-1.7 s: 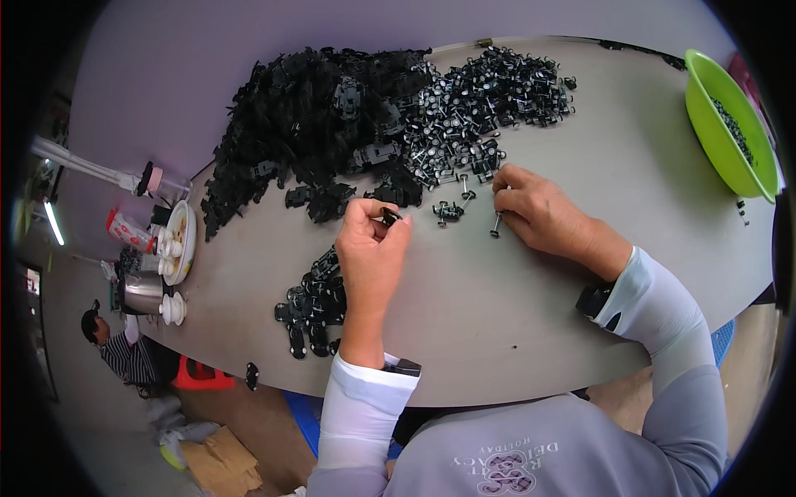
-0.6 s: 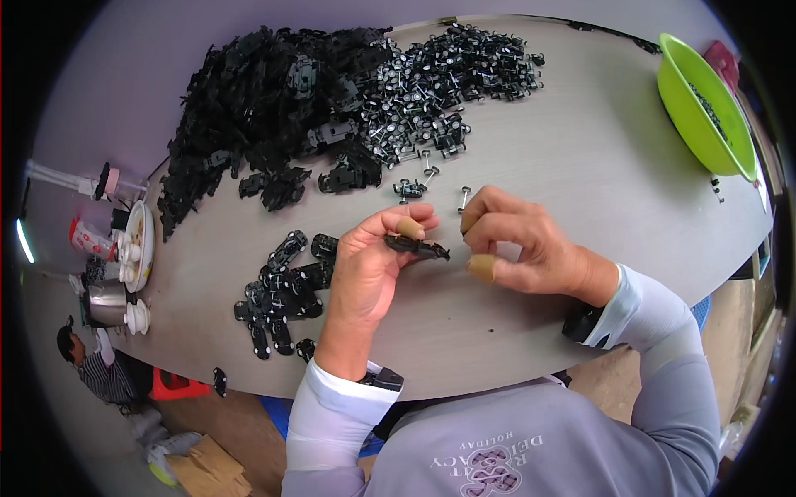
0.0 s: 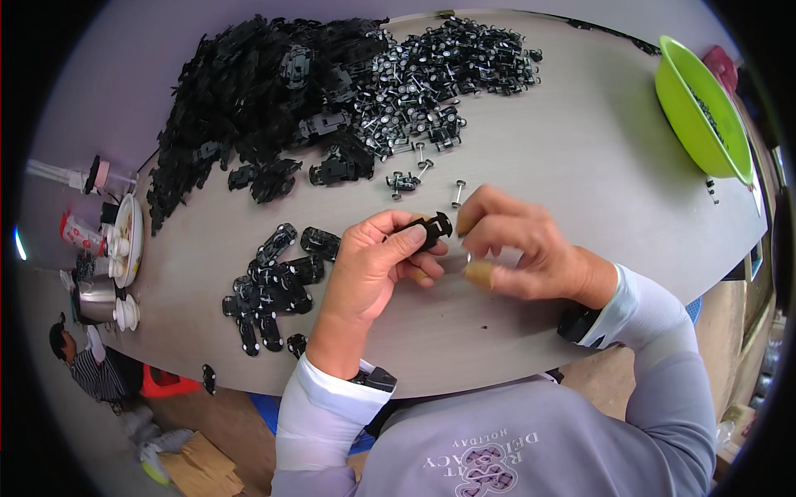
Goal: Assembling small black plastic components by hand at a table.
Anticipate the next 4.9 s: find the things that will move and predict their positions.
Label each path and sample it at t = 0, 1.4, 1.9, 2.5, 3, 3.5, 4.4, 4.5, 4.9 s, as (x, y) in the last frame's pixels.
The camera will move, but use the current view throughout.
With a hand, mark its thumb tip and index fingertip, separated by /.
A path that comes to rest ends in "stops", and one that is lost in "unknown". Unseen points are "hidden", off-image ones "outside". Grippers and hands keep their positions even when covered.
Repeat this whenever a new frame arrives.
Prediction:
black toy car chassis: (425, 232) (438, 240) (436, 244) (431, 237) (438, 243) (404, 254) (264, 309) (261, 338) hidden
bunch of black wheeled chassis: (274, 288) (274, 288) (274, 288) (274, 288) (274, 288) (274, 288) (223, 367) (218, 383) hidden
metal axle with wheels: (469, 257) (455, 240) (452, 242) hidden hidden hidden hidden hidden hidden
metal axle with wheels: hidden (484, 170) (511, 175) (443, 236) (444, 240) hidden hidden hidden hidden
left hand: (424, 226)/(433, 225) (432, 225)/(439, 236) (423, 216)/(435, 235) (411, 207)/(442, 217) (427, 219)/(441, 241) (413, 253)/(395, 253) (278, 316)/(251, 293) (274, 344)/(246, 322) (236, 382)/(220, 375)
right hand: (478, 268)/(475, 252) (496, 171)/(481, 162) (521, 174)/(521, 164) (460, 247)/(454, 239) (455, 254)/(457, 249) (458, 265)/(433, 248) (463, 250)/(456, 247) (468, 247)/(459, 244) (470, 247)/(464, 244)

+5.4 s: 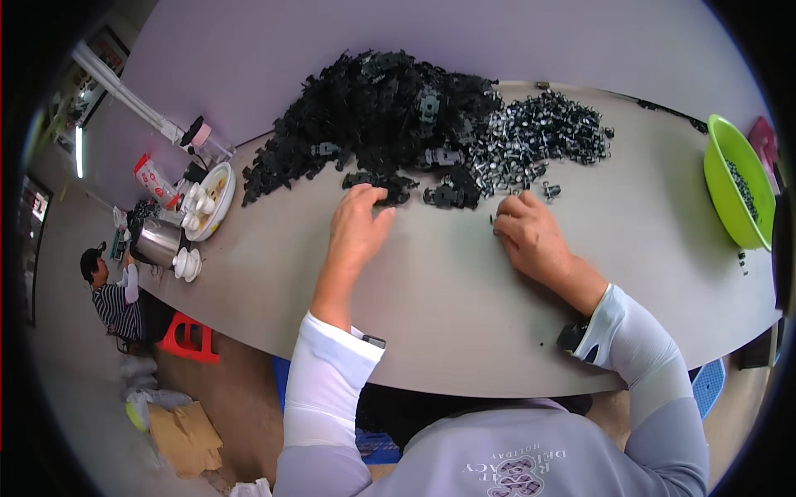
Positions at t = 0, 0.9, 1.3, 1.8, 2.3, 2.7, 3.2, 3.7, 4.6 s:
black toy car chassis: hidden (454, 258) (467, 276) (499, 270) (495, 266) (503, 280) (509, 287) (491, 257) (503, 275)
metal axle with wheels: (538, 232) (538, 232) (538, 232) (530, 251) (521, 271) (516, 275) (510, 263) (504, 253) (516, 272)
metal axle with wheels: (551, 190) (551, 190) (551, 190) (551, 190) (551, 190) (551, 190) (551, 190) (552, 213) (554, 208)
left hand: (388, 212)/(379, 194) (449, 229)/(444, 231) (458, 234)/(460, 233) (499, 264)/(506, 244) (496, 252)/(494, 241) (503, 263)/(507, 275) (507, 269)/(509, 284) (489, 246)/(496, 243) (500, 260)/(508, 261)
right hand: (505, 232)/(505, 234) (547, 261)/(543, 252) (550, 245)/(548, 232) (546, 247)/(546, 242) (525, 289)/(528, 273) (523, 293)/(525, 283) (526, 290)/(535, 277) (564, 214)/(561, 212) (559, 210)/(560, 200)

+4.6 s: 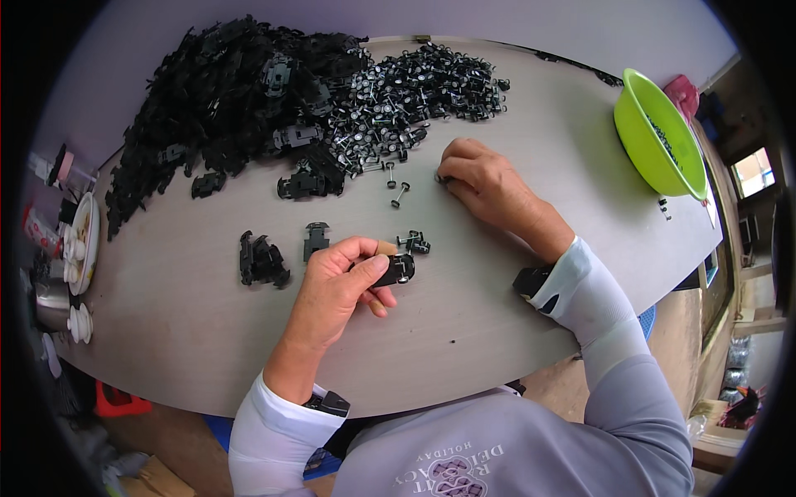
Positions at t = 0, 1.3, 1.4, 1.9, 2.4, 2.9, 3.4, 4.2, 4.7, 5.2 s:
black toy car chassis: (389, 270) (381, 262) (381, 263) (373, 278) (235, 364) (233, 344) stops
black toy car chassis: (316, 241) (316, 241) (316, 241) (316, 241) (316, 241) (321, 242) (355, 239) (358, 247) (373, 258) (375, 261)
metal axle with wheels: (442, 178) (389, 258) (388, 261) hidden hidden hidden hidden hidden hidden hidden
metal axle with wheels: hidden hidden hidden hidden (410, 243) (411, 236) (420, 225) (445, 220) (457, 211) (401, 257)
left hand: (382, 255)/(393, 252) (363, 237)/(393, 249) (368, 243)/(390, 258) (396, 281)/(383, 286) (233, 356)/(217, 366) (321, 261)/(313, 224) (348, 232)/(367, 217) (366, 248)/(360, 234) (373, 250)/(376, 246) (378, 241)/(381, 254)
right hand: (448, 178)/(448, 167) (407, 269)/(400, 262) (408, 271)/(403, 265) (398, 297)/(390, 282) (431, 235)/(420, 215) (425, 239)/(418, 222) (439, 208)/(422, 197) (454, 224)/(446, 213) (455, 226)/(450, 205) (412, 271)/(403, 255)

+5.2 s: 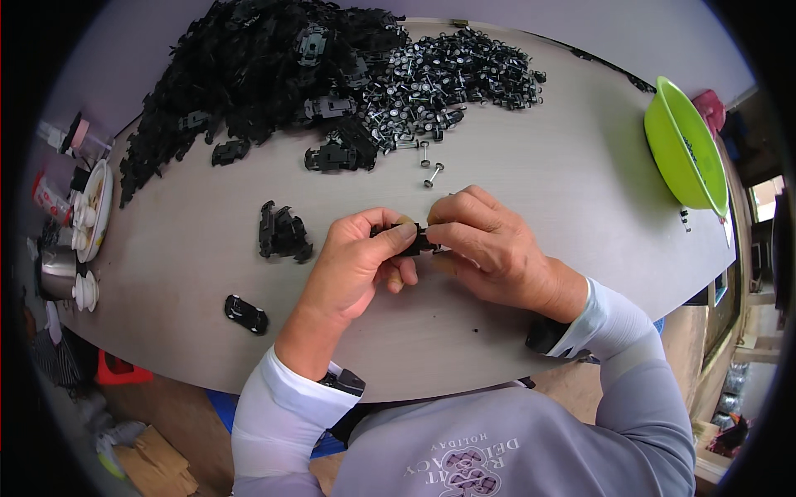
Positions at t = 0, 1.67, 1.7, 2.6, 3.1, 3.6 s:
black toy car chassis: (408, 240) (417, 233) (416, 236) (424, 240) (249, 273) (217, 267)
left hand: (411, 220)/(413, 234) (389, 198)/(428, 210) (389, 201)/(430, 210) (419, 231)/(414, 247) (257, 268)/(241, 274) (284, 225)/(267, 190)
right hand: (443, 254)/(437, 237) (457, 236)/(455, 228) (453, 240)/(451, 233) (433, 263)/(447, 257) (452, 190)/(446, 170) (435, 182)/(440, 174)

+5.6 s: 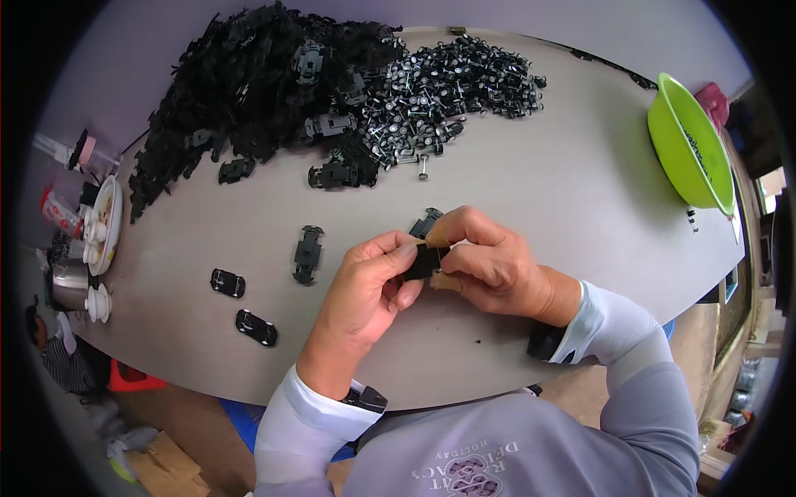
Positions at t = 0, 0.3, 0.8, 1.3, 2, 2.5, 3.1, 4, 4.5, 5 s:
black toy car chassis: (423, 261) (422, 274) (433, 260) (413, 244) (422, 252) (425, 256) (402, 263) (250, 241) stops
black toy car chassis: (425, 225) (425, 225) (425, 225) (425, 225) (425, 225) (425, 225) (425, 225) (387, 209) (377, 196) (391, 217)
metal axle with wheels: (439, 260) (439, 277) (450, 259) (428, 241) hidden hidden hidden hidden hidden hidden
metal axle with wheels: hidden hidden (456, 137) (474, 171) (467, 206) (435, 254) hidden hidden hidden hidden
left hand: (409, 238)/(417, 253) (404, 246)/(414, 258) (428, 251)/(433, 251) (409, 244)/(416, 238) (397, 224)/(424, 238) (409, 231)/(424, 250) (427, 264)/(405, 269) (376, 226)/(367, 187) (395, 213)/(386, 194) (410, 218)/(406, 215)
right hand: (440, 277)/(452, 271) (432, 298)/(451, 286) (466, 147)/(458, 137) (480, 175)/(487, 174) (486, 216)/(478, 208) (448, 269)/(448, 261) (439, 276)/(427, 261) (445, 208)/(440, 190) (451, 206)/(449, 193) (422, 249)/(417, 227)

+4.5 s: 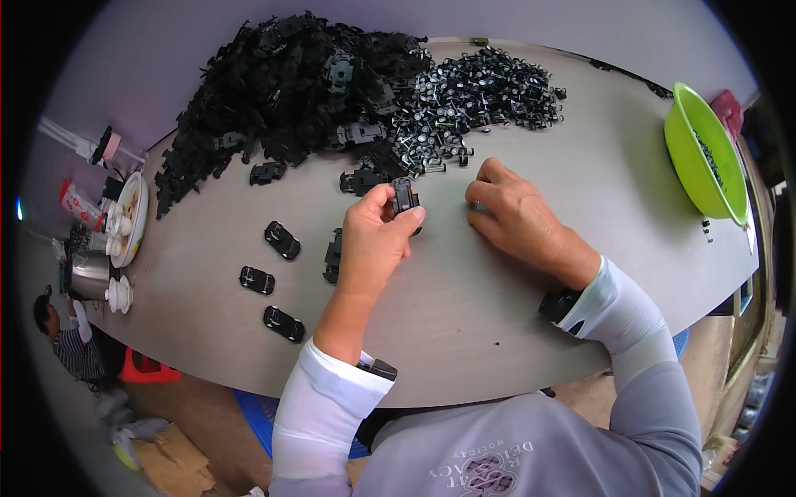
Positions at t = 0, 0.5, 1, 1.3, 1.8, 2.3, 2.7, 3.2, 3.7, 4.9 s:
black toy car chassis: (404, 201) (418, 221) (426, 230) (430, 233) (433, 229) (432, 237) (439, 234) (435, 232) (429, 232) (440, 236)
metal axle with wheels: (474, 206) (462, 217) (448, 231) (449, 230) (446, 226) (450, 229) (453, 232) (449, 231) hidden hidden
metal axle with wheels: hidden hidden hidden hidden hidden hidden (462, 169) (461, 193) (472, 209) hidden
left hand: (421, 218)/(413, 200) (436, 223)/(432, 220) (422, 212)/(426, 224) (426, 217)/(430, 224) (421, 216)/(428, 222) (422, 217)/(429, 228) (427, 219)/(436, 223) (422, 213)/(433, 222) (408, 204)/(433, 216) (445, 227)/(433, 248)
right hand: (475, 213)/(473, 200) (447, 252)/(443, 232) (453, 249)/(448, 231) (456, 247)/(457, 239) (460, 209)/(458, 193) (444, 249)/(438, 229) (478, 175)/(469, 152) (474, 204)/(470, 198) (482, 208)/(476, 202) (461, 243)/(453, 237)

